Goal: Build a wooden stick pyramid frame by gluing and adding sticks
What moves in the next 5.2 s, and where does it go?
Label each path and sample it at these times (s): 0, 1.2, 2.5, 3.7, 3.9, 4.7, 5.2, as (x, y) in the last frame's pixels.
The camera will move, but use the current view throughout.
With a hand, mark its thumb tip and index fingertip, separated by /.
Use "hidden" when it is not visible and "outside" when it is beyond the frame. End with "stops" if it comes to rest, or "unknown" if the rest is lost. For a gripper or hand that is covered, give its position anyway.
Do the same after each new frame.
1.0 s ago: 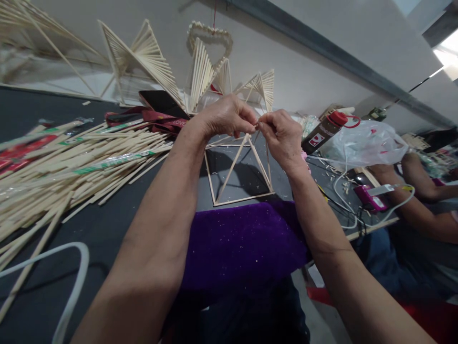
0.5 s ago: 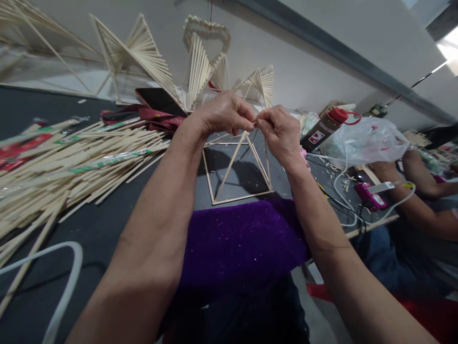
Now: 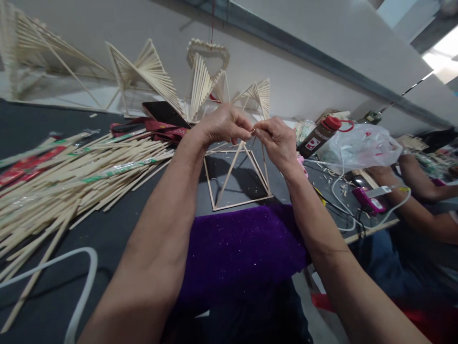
pink hot glue gun: (301, 162) hidden (318, 140) (298, 142) (300, 141) (298, 140) (295, 142)
thin wooden stick: (223, 144) (231, 142) (234, 139) stops
right hand: (255, 128)/(253, 133) (266, 124)/(262, 131) (315, 153)/(312, 152) (290, 162)/(295, 154) (291, 160)/(294, 152) (290, 159)/(292, 150) (288, 162)/(291, 153)

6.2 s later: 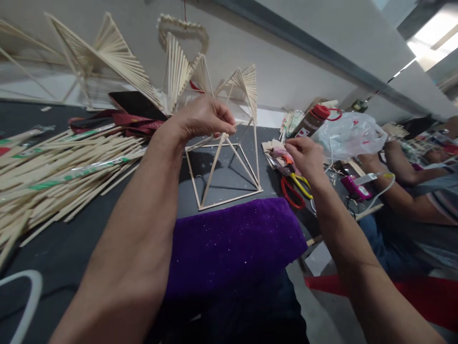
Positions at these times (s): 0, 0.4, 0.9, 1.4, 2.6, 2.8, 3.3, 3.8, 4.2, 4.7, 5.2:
pink hot glue gun: (283, 156) (286, 157) (290, 160) (294, 162) stops
left hand: (236, 135)/(234, 131) (236, 135)/(233, 131) (235, 134)/(233, 131) (234, 134)/(233, 130) (233, 133)/(232, 130) (233, 133)/(233, 131) (224, 126)/(227, 122) (228, 133)/(227, 132) (232, 134)/(225, 137) (230, 136)/(224, 139) (229, 119)/(224, 125)
right hand: (285, 146)/(283, 148) (253, 113)/(250, 114) (245, 118)/(242, 120) (243, 120)/(240, 120) (237, 121)/(239, 125) (238, 119)/(239, 127) (237, 119)/(236, 127) (236, 119)/(235, 126) (236, 117)/(237, 126) (238, 117)/(236, 125) (241, 117)/(237, 122)

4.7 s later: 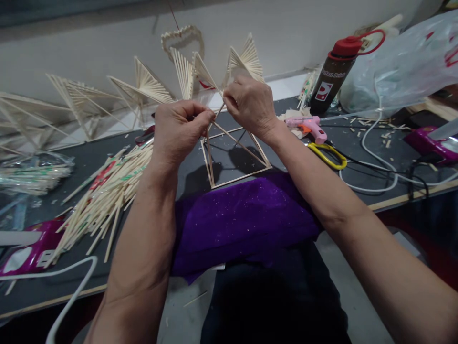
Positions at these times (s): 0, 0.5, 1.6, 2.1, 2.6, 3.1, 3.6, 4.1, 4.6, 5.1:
left hand: (212, 116)/(211, 121) (199, 100)/(208, 108) (222, 150)/(225, 137) (204, 152)/(203, 156) (157, 162)/(147, 170) (185, 107)/(193, 107) (221, 99)/(228, 92) (224, 104)/(229, 95) (222, 103)/(229, 94) (228, 102)/(232, 98)
right hand: (222, 95)/(227, 105) (224, 94)/(227, 102) (225, 94)/(228, 101) (223, 95)/(226, 102) (224, 97)/(227, 105) (229, 97)/(229, 106) (225, 97)/(227, 103) (230, 91)/(227, 105) (234, 86)/(231, 98) (234, 90)/(237, 98)

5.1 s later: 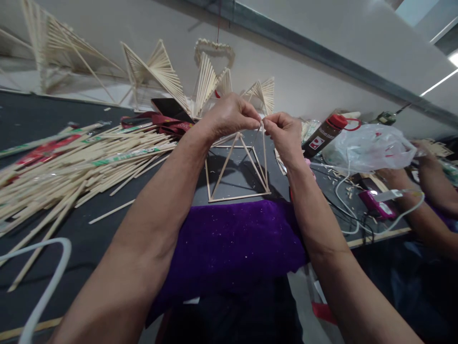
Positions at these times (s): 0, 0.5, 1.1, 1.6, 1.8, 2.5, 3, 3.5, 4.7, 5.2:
left hand: (258, 127)/(259, 124) (252, 134)/(256, 127) (250, 135)/(251, 131) (248, 132)/(250, 129) (250, 133)/(252, 130) (250, 133)/(251, 130) (250, 133)/(251, 130) (250, 132)/(252, 129) (252, 134)/(258, 122) (254, 127)/(259, 124)
right hand: (264, 120)/(263, 127) (267, 120)/(263, 124) (261, 127)/(257, 124) (257, 128)/(252, 126) stops

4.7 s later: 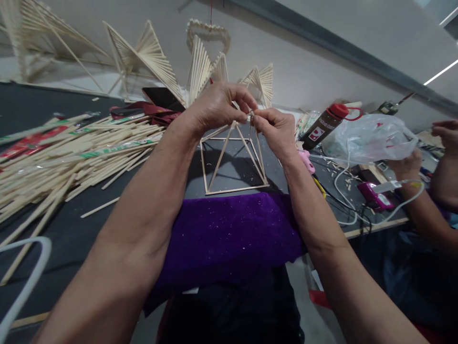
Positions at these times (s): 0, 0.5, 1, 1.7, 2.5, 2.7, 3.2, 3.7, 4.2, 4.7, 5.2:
thin wooden stick: (223, 129) (224, 129) (225, 129) (227, 127) (228, 124) (231, 125) (238, 125) stops
left hand: (248, 123)/(255, 111) (250, 116)/(255, 112) stops
right hand: (254, 118)/(248, 120) (253, 115)/(249, 119) (252, 114)/(248, 119) (253, 114)/(248, 119) (257, 121)/(258, 125) (262, 107)/(262, 120) (271, 50)/(275, 78) (261, 111)/(263, 112) (254, 114)/(252, 116) stops

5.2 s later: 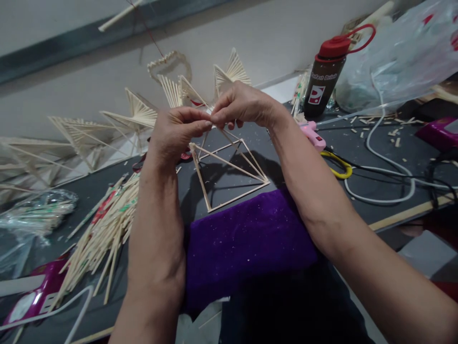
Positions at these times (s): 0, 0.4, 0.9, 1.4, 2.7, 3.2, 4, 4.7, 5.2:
thin wooden stick: (204, 140) (204, 139) (203, 140) (200, 144) (204, 143) (203, 144) (199, 148) stops
left hand: (213, 127)/(213, 120) (213, 127)/(213, 119) (212, 127)/(211, 123) (211, 128)/(211, 123) (214, 128)/(208, 126) (210, 131)/(209, 128) (208, 131)/(206, 128) stops
right hand: (215, 122)/(215, 126) (206, 117)/(213, 120) (209, 124)/(208, 121) (209, 125)/(205, 123) (212, 122)/(208, 122) (213, 123)/(209, 123) (212, 126)/(207, 127) (210, 127)/(207, 127) (207, 122)/(211, 127)

